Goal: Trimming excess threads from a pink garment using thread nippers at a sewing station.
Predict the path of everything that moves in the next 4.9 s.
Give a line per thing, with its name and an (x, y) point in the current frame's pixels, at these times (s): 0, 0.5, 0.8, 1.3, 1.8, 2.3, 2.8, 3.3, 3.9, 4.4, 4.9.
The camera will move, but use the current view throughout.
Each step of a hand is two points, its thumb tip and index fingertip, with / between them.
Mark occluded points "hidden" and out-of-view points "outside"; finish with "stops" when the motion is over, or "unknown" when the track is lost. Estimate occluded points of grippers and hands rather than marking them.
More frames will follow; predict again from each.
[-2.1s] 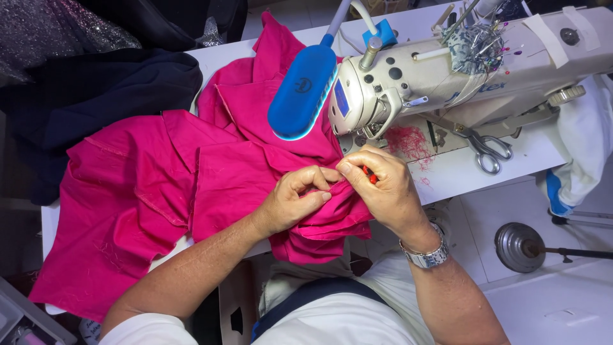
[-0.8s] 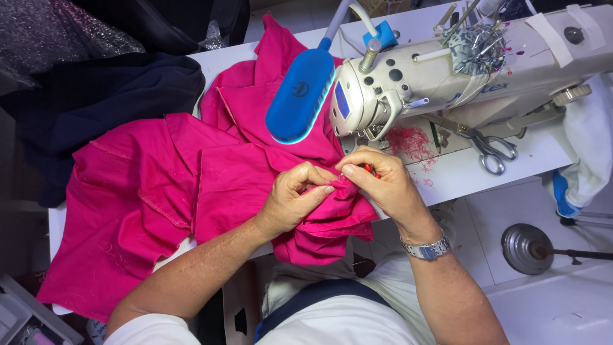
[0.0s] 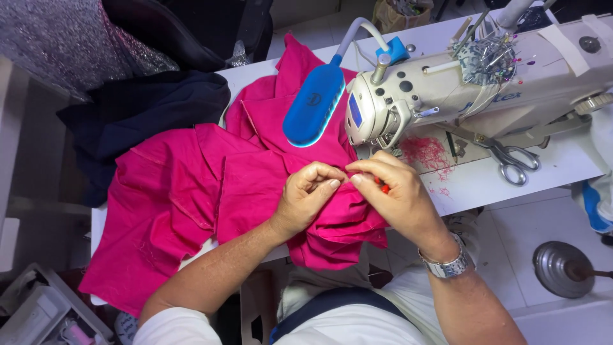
red thread nippers: (381, 185) (422, 180) (449, 168) (392, 181) (393, 233) (378, 259) (392, 197) (395, 209) (386, 204) (430, 199) (435, 194)
left hand: (339, 180)/(344, 173) (329, 182)/(331, 169) (334, 196)/(336, 199) (328, 195)/(329, 189) (310, 179)/(310, 174) (324, 169)/(325, 170) (331, 188)/(320, 181) (338, 191)/(335, 181) (344, 197)/(341, 193) (335, 198)/(339, 202) (334, 204)/(332, 213)
right hand: (354, 177)/(348, 168) (396, 165)/(391, 171) (437, 156)/(436, 150) (370, 184)/(363, 159) (363, 223)/(368, 200) (351, 241)/(344, 235) (370, 189)/(365, 183) (371, 193)/(368, 187) (357, 194)/(350, 188) (411, 174)/(412, 184) (355, 214)/(348, 210)

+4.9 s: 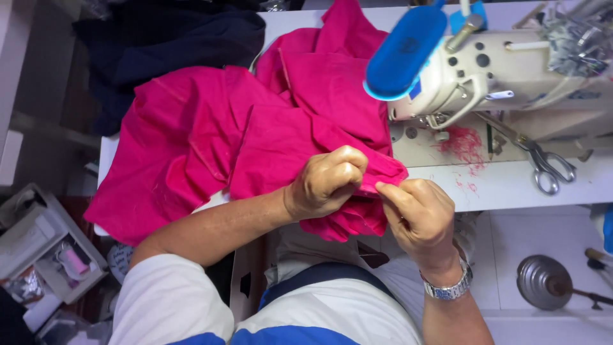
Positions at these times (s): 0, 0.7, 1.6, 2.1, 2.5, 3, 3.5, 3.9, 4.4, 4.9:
red thread nippers: (472, 183) (479, 177) (425, 182) (428, 172) (389, 186) (386, 178) (385, 174) stops
left hand: (363, 176)/(360, 186) (346, 172)/(348, 178) (361, 157)/(364, 158) (362, 159)/(365, 155) (361, 162)/(367, 158) (360, 158)/(366, 159) (360, 157)/(366, 157) (362, 156)/(369, 157) (361, 157)/(366, 160) (361, 158)/(364, 163)
right hand: (384, 191)/(377, 185) (467, 150)/(466, 163) (395, 165)/(392, 162) (405, 178)/(419, 153) (378, 189)/(380, 166) (372, 178)/(379, 165) (372, 176)/(378, 162) (373, 174)/(376, 160) (373, 172)/(383, 158) (372, 171)/(383, 156)

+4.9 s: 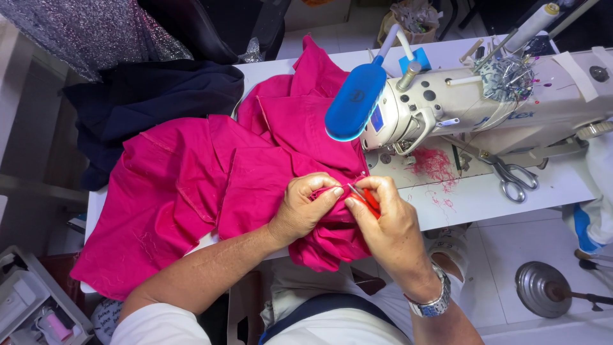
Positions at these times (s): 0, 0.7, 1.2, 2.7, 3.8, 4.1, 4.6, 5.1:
red thread nippers: (366, 199) (362, 204) (366, 201) (364, 201) (380, 190) (381, 187) (366, 205) (368, 203)
right hand: (352, 200)/(360, 185) (347, 204)/(353, 192) (353, 200)/(360, 188) (350, 202)/(358, 192) (364, 190)/(369, 170) (364, 188)/(369, 168) (353, 207)/(357, 193) (354, 204)/(360, 188)

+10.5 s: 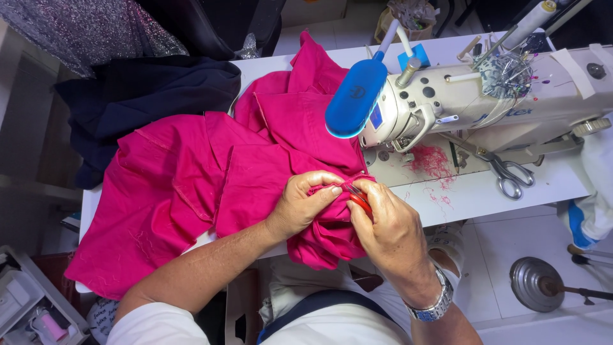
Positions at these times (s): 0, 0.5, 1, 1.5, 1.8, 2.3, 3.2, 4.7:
red thread nippers: (361, 201) (363, 200) (362, 201) (364, 201) (370, 200) (414, 190) (365, 204) (376, 203)
right hand: (355, 202)/(356, 185) (358, 203)/(359, 185) (358, 203)/(360, 185) (359, 204)/(360, 187) (361, 200)/(365, 179) (399, 189)/(412, 168) (360, 206)/(361, 187) (367, 193)/(365, 191)

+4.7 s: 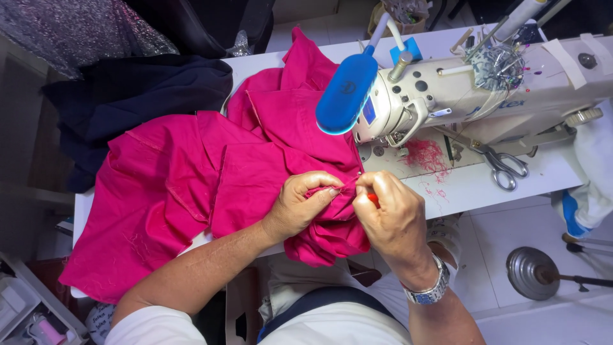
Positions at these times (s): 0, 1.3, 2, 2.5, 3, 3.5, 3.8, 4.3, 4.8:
pink garment: (239, 171) (240, 171) (238, 174) (237, 173) (238, 170) (234, 171) (233, 172) (236, 173) (266, 145)
red thread nippers: (372, 198) (416, 175) (352, 192) (349, 193) (348, 192) (344, 194) (341, 195) (348, 196) (395, 188)
left hand: (336, 189)/(344, 186) (334, 188)/(338, 187) (331, 184)/(339, 185) (329, 185)/(336, 191) (329, 190)/(335, 198) (330, 189)/(337, 197) (331, 189)/(337, 198) (333, 190)/(338, 196) (356, 194)/(356, 191)
right hand: (362, 189)/(360, 187) (405, 168)/(412, 155) (346, 198)/(347, 173) (347, 198)/(343, 176) (348, 197)/(344, 176) (345, 199)/(341, 177) (340, 200)/(337, 178) (345, 199)/(341, 177) (372, 178)/(362, 169)

